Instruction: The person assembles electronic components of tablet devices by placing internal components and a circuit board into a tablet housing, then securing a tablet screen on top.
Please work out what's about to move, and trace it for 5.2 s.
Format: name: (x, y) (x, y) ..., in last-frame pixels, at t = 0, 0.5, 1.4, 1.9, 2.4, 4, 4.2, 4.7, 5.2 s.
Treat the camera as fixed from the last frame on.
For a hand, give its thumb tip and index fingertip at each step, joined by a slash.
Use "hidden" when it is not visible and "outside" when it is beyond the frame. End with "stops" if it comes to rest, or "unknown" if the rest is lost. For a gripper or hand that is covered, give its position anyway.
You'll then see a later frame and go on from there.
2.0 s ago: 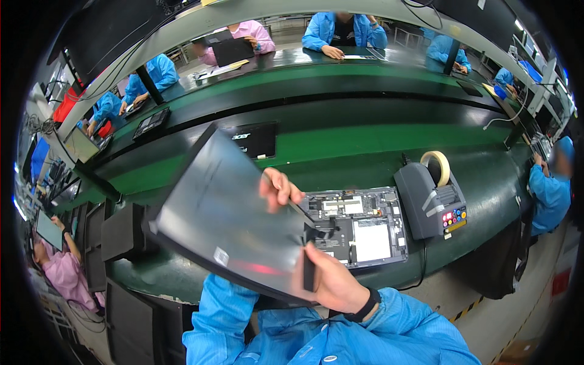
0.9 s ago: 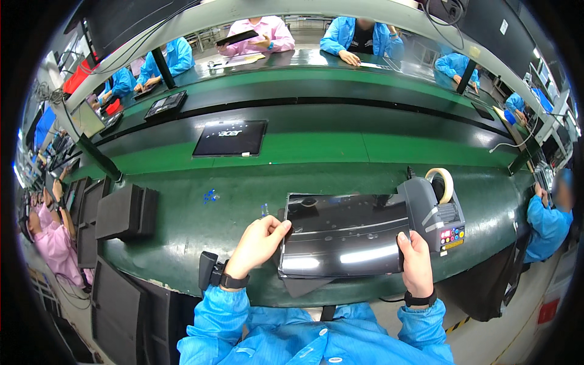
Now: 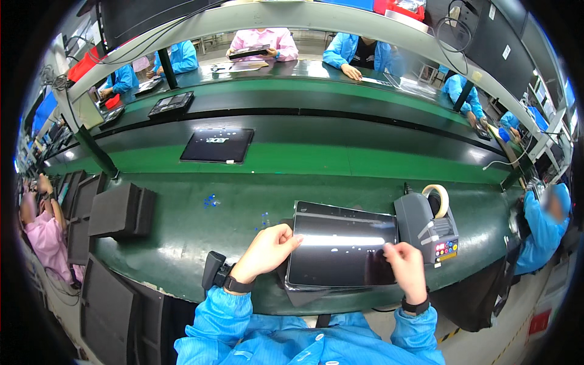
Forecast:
black tablet screen panel: (342, 246) (333, 240) (342, 247) (346, 256) (340, 285) (332, 235) (336, 243) (336, 243) (312, 242)
small piece of white tape: (437, 266) (437, 266) (437, 266) (436, 262) hidden (275, 243) (279, 258) (283, 257) (242, 251)
left hand: (301, 239)/(289, 246) (290, 224)/(284, 233) (298, 223)/(292, 200) (291, 250)/(282, 231) (316, 263)/(309, 243) (264, 273)/(253, 255) (246, 279)/(259, 276) (266, 272)/(290, 262) (232, 255)/(238, 265)
right hand: (391, 244)/(394, 250) (381, 253)/(392, 257) (393, 246)/(397, 237) (441, 266)/(433, 269) (360, 268)/(374, 257) (365, 247)/(362, 232) (368, 246)/(361, 235) (371, 249)/(367, 233) (383, 282)/(362, 273)

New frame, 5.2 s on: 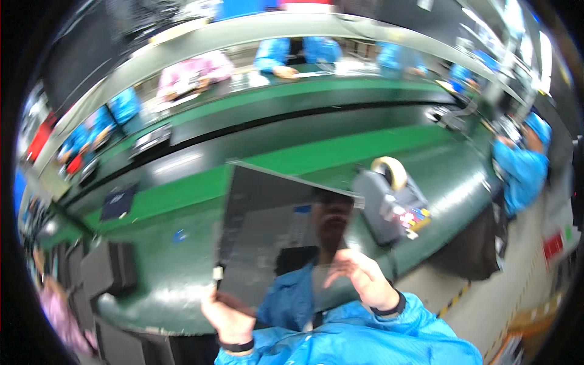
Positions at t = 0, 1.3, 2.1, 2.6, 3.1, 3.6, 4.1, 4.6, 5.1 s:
black tablet screen panel: (281, 248) (284, 240) (294, 239) (287, 238) (291, 241) (293, 243) (294, 245) (296, 244) (298, 239)
small piece of white tape: (217, 273) (227, 259) (235, 256) (229, 259) (237, 249) (242, 244) stops
small piece of white tape: (412, 235) (336, 230) (348, 232) (339, 233) (331, 281) (332, 277) (334, 278) hidden hidden
left hand: (209, 278)/(217, 287) (212, 275)/(219, 261) (221, 272)/(230, 264) (213, 273)/(226, 253) (218, 263)/(234, 249) (216, 266)/(236, 247) (218, 265)/(237, 249) (224, 261)/(242, 247) (229, 256)/(243, 243)
right hand: (354, 273)/(333, 268) (334, 235)/(340, 236) (346, 228)/(332, 235) (340, 230)/(334, 236) (336, 234)/(330, 225) (343, 232)/(331, 224) (342, 232)/(335, 223) (342, 228)/(331, 222) (339, 233)/(332, 223)

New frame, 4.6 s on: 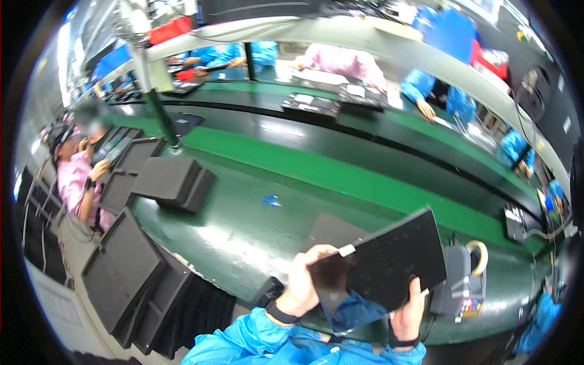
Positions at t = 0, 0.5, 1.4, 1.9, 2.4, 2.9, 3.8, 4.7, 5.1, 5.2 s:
black tablet screen panel: (379, 272) (359, 282) (305, 153) (358, 149) (289, 141) stops
stack of dark gray foam pads: (333, 232) (333, 232) (333, 232) (333, 232) (333, 232) (369, 266) (370, 253) (366, 258) (152, 188) (135, 175)
small piece of white tape: (347, 250) (348, 245) (266, 142) (324, 136) hidden hidden hidden hidden hidden hidden
small piece of white tape: hidden hidden (345, 159) (382, 166) (303, 156) stops
left hand: (314, 253)/(336, 250) (316, 250)/(337, 246) (246, 147)/(263, 141) (309, 132)/(317, 135) (325, 129)/(323, 133) (294, 250)/(291, 255) (300, 264)/(296, 229) (331, 281)/(313, 235) (126, 206)/(135, 201) (101, 185)/(110, 180)
right hand: (419, 279)/(411, 269) (416, 282)/(414, 271) (416, 318)/(416, 313) (411, 320)/(411, 316) (410, 320)/(410, 318) (412, 303)/(416, 297) (398, 282)/(433, 248) (404, 276)/(415, 259) (420, 256)/(414, 243) (415, 257)/(410, 245)

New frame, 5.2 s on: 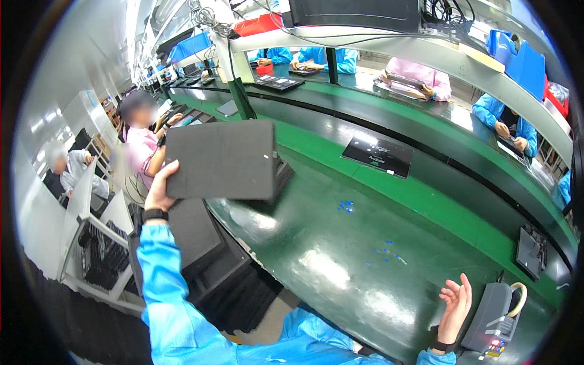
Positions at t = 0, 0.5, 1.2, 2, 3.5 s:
stack of dark gray foam pads: (221, 161) (232, 146) (236, 147) (244, 150) (244, 150)
left hand: (174, 163)/(183, 159) (192, 145)/(199, 149) (190, 144)/(201, 154) (159, 156)/(165, 154) (365, 201)/(369, 203)
right hand: (466, 286)/(463, 274) (462, 293)/(458, 286) (459, 281)/(453, 279) (455, 243)/(452, 238) (446, 244)/(442, 245)

